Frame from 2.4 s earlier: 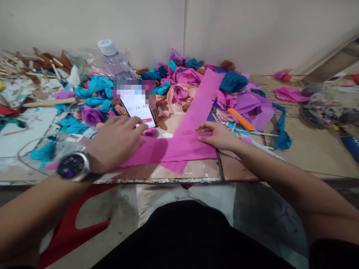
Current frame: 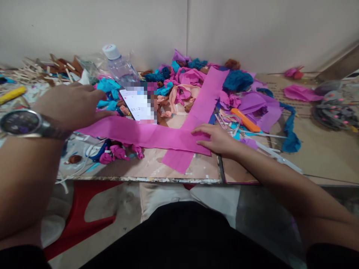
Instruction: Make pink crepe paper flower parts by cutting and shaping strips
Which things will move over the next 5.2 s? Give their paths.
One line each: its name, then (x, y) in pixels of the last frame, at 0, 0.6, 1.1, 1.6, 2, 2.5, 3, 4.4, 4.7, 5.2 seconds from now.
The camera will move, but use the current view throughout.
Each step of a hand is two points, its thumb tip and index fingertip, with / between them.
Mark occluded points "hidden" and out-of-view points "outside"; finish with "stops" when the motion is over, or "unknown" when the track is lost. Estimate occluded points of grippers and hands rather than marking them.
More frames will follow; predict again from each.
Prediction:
long pink crepe paper strip: (135, 133) (131, 133) (131, 130) (129, 131) (127, 132) (133, 135) stops
right hand: (197, 142)/(191, 135) (201, 137)/(194, 129) (207, 134)/(201, 127) (208, 134)/(202, 131) (206, 135)/(200, 129) (205, 137)/(200, 133) (205, 134)/(201, 130) (210, 133)/(202, 128) (206, 134)/(201, 130) (204, 133)/(202, 132)

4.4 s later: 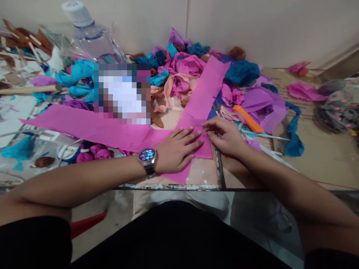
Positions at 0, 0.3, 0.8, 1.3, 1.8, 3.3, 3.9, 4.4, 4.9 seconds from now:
right hand: (210, 133)/(202, 127) (206, 135)/(200, 130) (204, 133)/(201, 131) (210, 129)/(208, 128) (207, 134)/(210, 135) (202, 139)/(203, 141) (200, 140)/(202, 141) stops

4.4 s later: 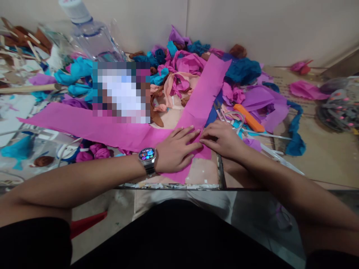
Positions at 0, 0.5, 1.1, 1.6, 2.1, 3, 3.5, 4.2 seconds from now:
left hand: (192, 155)/(201, 145) (192, 155)/(201, 146) (193, 155)/(202, 145) (193, 155)/(202, 146) (193, 155)/(203, 147) (192, 155)/(201, 147) (192, 155)/(201, 138) (192, 155)/(201, 137)
right hand: (200, 140)/(201, 141) (200, 141)/(201, 141) (200, 141)/(200, 141) (202, 138)/(201, 138) (206, 136)/(203, 138) (206, 140)/(201, 143) stops

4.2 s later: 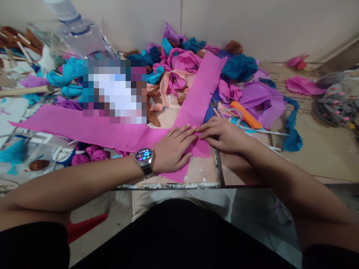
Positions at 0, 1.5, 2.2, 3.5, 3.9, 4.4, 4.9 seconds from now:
right hand: (205, 137)/(198, 140) (207, 137)/(197, 139) (207, 137)/(197, 139) (208, 136)/(199, 139) (208, 136)/(199, 138) (211, 134)/(195, 130) (208, 133)/(197, 131)

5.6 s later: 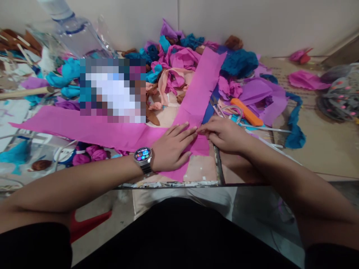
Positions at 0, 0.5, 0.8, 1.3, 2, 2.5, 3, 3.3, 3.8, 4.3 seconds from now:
long pink crepe paper strip: (112, 133) (112, 133) (112, 133) (112, 133) (112, 134) (112, 134) (110, 133) (112, 134) (107, 131) (104, 131)
left hand: (189, 153)/(199, 133) (190, 150)/(194, 146) (190, 150)/(193, 147) (193, 149)/(196, 145) (189, 147)/(196, 146) (189, 147)/(196, 146) (190, 147)/(195, 139) (192, 139)/(198, 129) (193, 128)/(195, 127) (194, 129)/(196, 128)
right hand: (208, 132)/(197, 132) (203, 132)/(197, 130) (202, 136)/(198, 131) (200, 136)/(199, 132) (199, 138)/(212, 142) (200, 133)/(207, 140) (199, 134)/(203, 135) stops

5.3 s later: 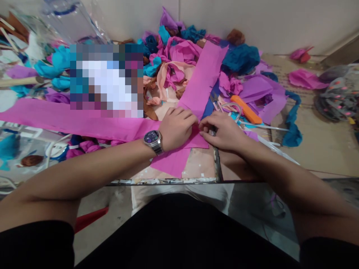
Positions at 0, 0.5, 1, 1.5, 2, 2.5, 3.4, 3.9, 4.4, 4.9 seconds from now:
left hand: (193, 124)/(195, 125) (191, 124)/(193, 126) (191, 125)/(192, 128) (190, 124)/(192, 127) (191, 124)/(192, 127) (190, 124)/(192, 127) (190, 125)/(193, 126) (188, 128)/(190, 126) (187, 126)/(183, 129) (190, 134)/(192, 132)

